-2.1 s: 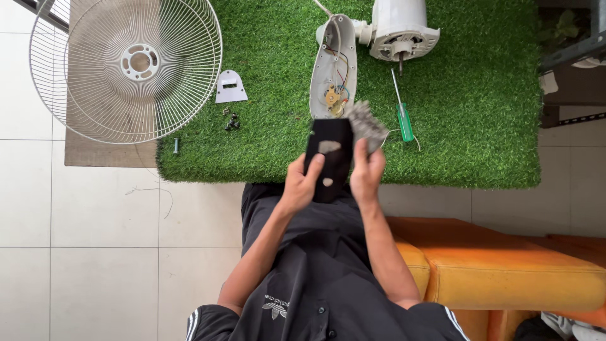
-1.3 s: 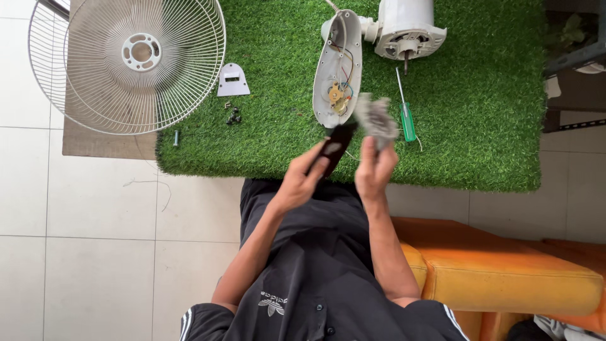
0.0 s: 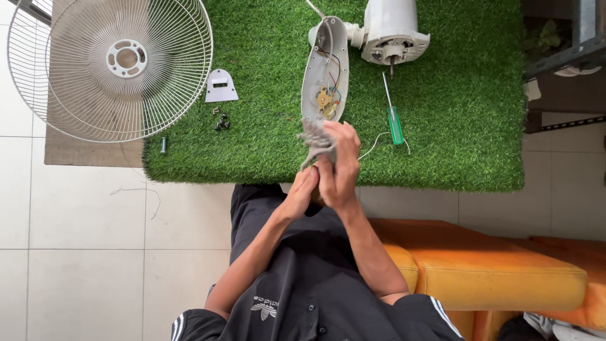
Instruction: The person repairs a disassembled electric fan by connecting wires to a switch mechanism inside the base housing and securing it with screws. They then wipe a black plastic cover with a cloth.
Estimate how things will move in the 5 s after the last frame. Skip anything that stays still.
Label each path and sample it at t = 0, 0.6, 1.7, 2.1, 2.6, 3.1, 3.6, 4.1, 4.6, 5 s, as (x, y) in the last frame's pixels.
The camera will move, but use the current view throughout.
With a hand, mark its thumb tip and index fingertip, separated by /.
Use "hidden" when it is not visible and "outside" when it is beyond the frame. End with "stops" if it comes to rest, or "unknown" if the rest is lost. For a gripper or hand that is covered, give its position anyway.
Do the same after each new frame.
black plastic cover: (316, 189) (322, 185) (323, 175) (318, 176) (326, 181) (326, 183) (317, 184) (317, 181) (317, 172) (306, 191)
gray cloth: (319, 142) (333, 139) (367, 120) (335, 132) (338, 137) (333, 137) (324, 138) (324, 136) (336, 132) (309, 137)
left hand: (314, 169)/(330, 160) (318, 164)/(338, 167) (308, 160)/(334, 163) (304, 158)/(329, 169) (315, 160)/(342, 174) (319, 163)/(343, 179) (310, 157)/(335, 167) (309, 157)/(328, 167) (300, 158)/(322, 163) (301, 159)/(317, 149)
right hand: (322, 153)/(323, 133) (336, 137)/(332, 140) (367, 118)/(366, 128) (341, 136)/(336, 130) (356, 133)/(355, 157) (351, 142)/(342, 149) (330, 148)/(332, 130) (329, 145)/(331, 128) (336, 140)/(337, 123) (311, 158)/(307, 134)

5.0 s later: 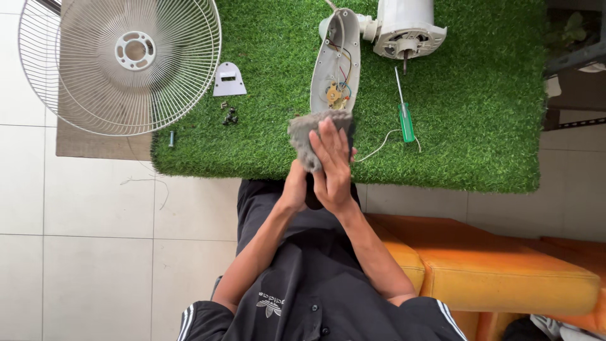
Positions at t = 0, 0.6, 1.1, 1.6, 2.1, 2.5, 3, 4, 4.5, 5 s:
black plastic cover: (312, 189) (324, 167) (338, 167) (321, 154) (322, 146) (319, 156) (333, 166) (324, 161) (316, 126) (321, 141)
gray cloth: (315, 135) (349, 136) (379, 125) (355, 164) (361, 151) (355, 149) (369, 145) (358, 142) (357, 134) (359, 123)
left hand: (306, 157)/(323, 146) (304, 154)/(320, 150) (324, 159)/(336, 156) (309, 150)/(316, 145) (314, 141)/(318, 131) (319, 155)/(319, 146) (328, 165)/(332, 156) (315, 156)/(324, 149) (307, 123)/(315, 112) (314, 139)/(320, 130)
right hand: (317, 157)/(313, 133) (349, 149)/(361, 122) (369, 142)/(362, 124) (347, 180)/(362, 151) (356, 166)/(349, 144) (347, 166)/(356, 139) (354, 163)/(359, 144) (348, 163)/(347, 141) (348, 153)/(344, 129) (354, 142)/(349, 125)

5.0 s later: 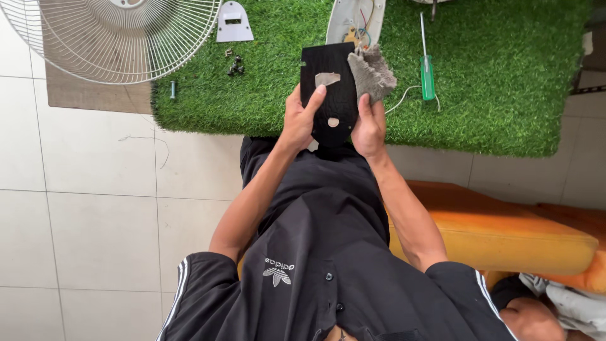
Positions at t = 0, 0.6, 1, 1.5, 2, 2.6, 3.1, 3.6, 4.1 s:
black plastic cover: (329, 93) (330, 97) (330, 97) (317, 82) (308, 65) (319, 64) (314, 51) (308, 52) (315, 56)
gray cloth: (372, 74) (367, 79) (364, 90) (355, 101) (350, 101) (362, 82) (338, 88) (343, 86) (354, 87)
left hand: (323, 91)/(328, 80) (325, 94)/(328, 87) (323, 93)/(327, 85) (307, 81)/(315, 75) (291, 66)/(320, 42) (272, 82)/(340, 38) (268, 59)/(338, 22) (266, 59)/(327, 22) (272, 60)/(338, 30)
right hand: (366, 96)/(361, 76) (361, 102)/(354, 82) (358, 111)/(349, 102) (348, 124)/(346, 102) (345, 125)/(344, 103) (353, 106)/(350, 80) (337, 113)/(348, 80) (349, 115)/(351, 82) (354, 111)/(369, 79)

